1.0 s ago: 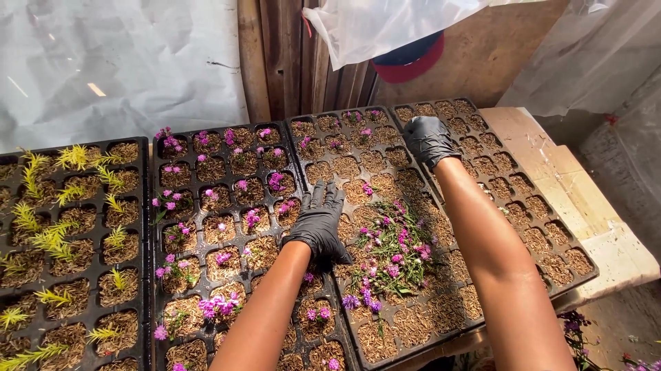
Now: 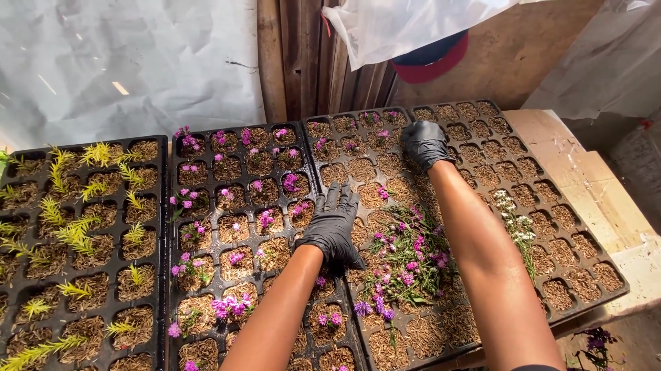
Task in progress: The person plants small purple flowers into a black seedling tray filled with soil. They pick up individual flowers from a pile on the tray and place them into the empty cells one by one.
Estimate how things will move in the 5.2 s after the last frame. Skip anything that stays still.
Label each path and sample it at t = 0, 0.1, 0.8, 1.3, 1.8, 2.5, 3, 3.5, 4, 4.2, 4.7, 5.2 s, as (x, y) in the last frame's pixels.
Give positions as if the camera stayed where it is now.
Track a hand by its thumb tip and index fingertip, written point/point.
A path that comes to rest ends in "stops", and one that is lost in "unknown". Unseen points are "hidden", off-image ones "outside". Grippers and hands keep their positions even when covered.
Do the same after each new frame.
small purple flower: (383, 193) (383, 193) (383, 193) (383, 193) (384, 194) (415, 132) (405, 135) stops
right hand: (407, 135)/(403, 134) (408, 135)/(403, 136) (414, 121)/(415, 118) (416, 167)/(417, 163) (391, 192)/(389, 191) (418, 134)/(417, 130) (410, 137)/(410, 134) (414, 138)/(410, 134) (417, 139)/(410, 137) (416, 140)/(408, 137) (429, 162)/(426, 159) (411, 175)/(414, 173)

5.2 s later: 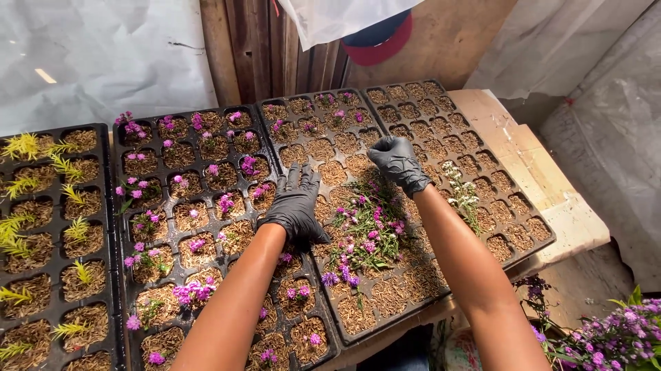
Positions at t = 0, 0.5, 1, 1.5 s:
small sprig with a pale bud: hidden (337, 131) (306, 139) (296, 152)
left hand: (326, 243)/(316, 175) (329, 248)/(313, 183) (332, 248)/(323, 202) (364, 250)/(346, 210)
right hand: (367, 153)/(369, 152) (331, 136)/(332, 134) (302, 143)/(299, 138) (295, 155)/(295, 153)

